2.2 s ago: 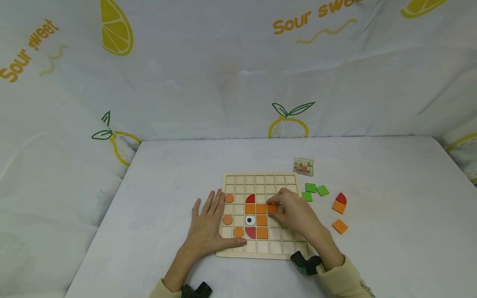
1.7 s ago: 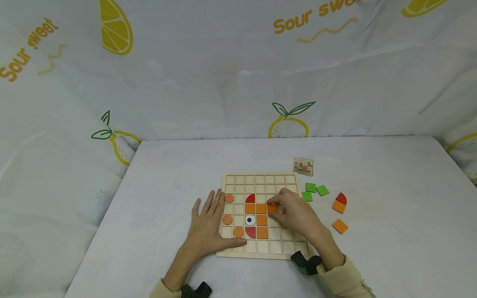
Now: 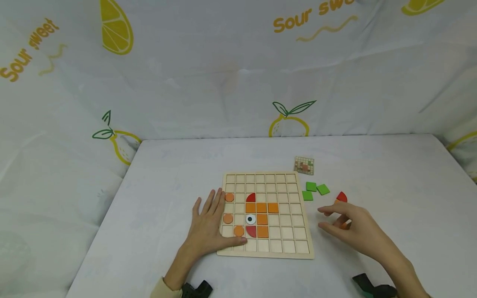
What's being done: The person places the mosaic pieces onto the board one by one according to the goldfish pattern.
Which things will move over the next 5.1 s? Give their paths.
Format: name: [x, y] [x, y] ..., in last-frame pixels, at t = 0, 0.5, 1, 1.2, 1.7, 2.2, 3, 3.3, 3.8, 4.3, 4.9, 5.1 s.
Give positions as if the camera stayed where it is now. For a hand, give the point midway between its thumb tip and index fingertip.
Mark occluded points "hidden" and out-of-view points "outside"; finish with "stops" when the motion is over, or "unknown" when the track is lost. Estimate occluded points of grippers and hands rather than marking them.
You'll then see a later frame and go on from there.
orange square tile: [340, 225] [340, 225] [340, 225] [340, 224] [340, 224] [335, 221] [301, 207] [285, 206] [280, 212] [277, 218] stops
right hand: [325, 221] [339, 225] [345, 226] [345, 227] [345, 227] [339, 224] [305, 210] [290, 209] [284, 215] [280, 220] stops

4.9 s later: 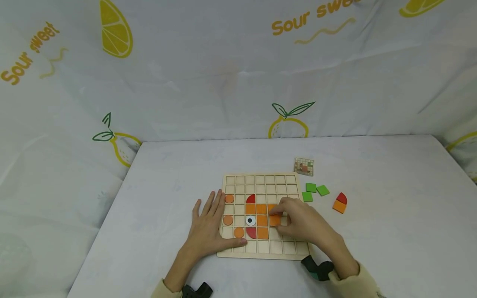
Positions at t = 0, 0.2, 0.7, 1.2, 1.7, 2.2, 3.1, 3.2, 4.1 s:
right hand: [280, 223] [280, 224] [279, 223] [278, 224] [278, 224] [288, 212] [339, 209] [341, 208] [341, 213]

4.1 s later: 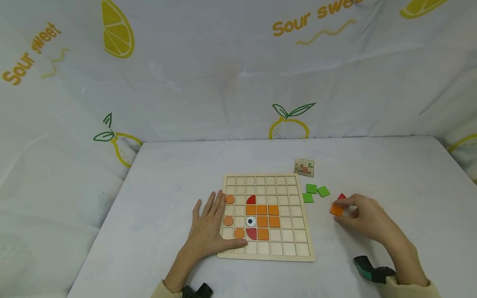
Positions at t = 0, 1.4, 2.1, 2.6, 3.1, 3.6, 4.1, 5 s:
orange square tile: [336, 210] [321, 212] [304, 214] [284, 223] [277, 229] [277, 232] stops
right hand: [342, 214] [325, 216] [307, 218] [286, 227] [281, 232] [281, 234] [280, 235] [278, 238]

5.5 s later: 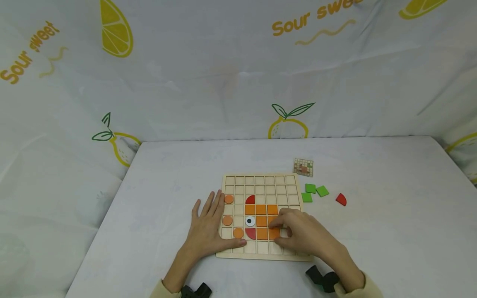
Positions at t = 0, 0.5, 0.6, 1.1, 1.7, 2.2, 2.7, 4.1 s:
red quarter-circle tile: [341, 199] [341, 199] [341, 199] [341, 199] [342, 200] [343, 202] [344, 204] [303, 223]
right hand: [278, 236] [292, 222] [297, 218] [322, 203] [339, 203] [347, 206] [346, 208] [304, 230]

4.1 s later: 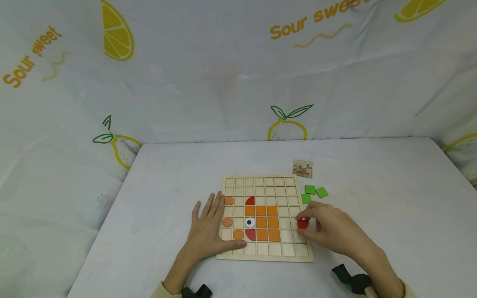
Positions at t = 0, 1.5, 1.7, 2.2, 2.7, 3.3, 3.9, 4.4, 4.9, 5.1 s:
red quarter-circle tile: [303, 223] [285, 234] stops
right hand: [303, 230] [286, 240] [286, 240] [288, 239] [290, 225] [308, 200] [309, 204] stops

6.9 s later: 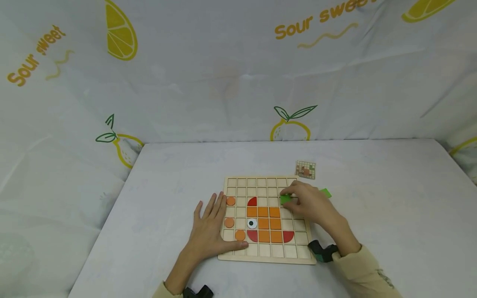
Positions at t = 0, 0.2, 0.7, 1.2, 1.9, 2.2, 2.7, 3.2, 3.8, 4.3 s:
right hand: [288, 201] [288, 203] [287, 204] [294, 198] [313, 191] [314, 194] [315, 196] [314, 196] [312, 195] [308, 194]

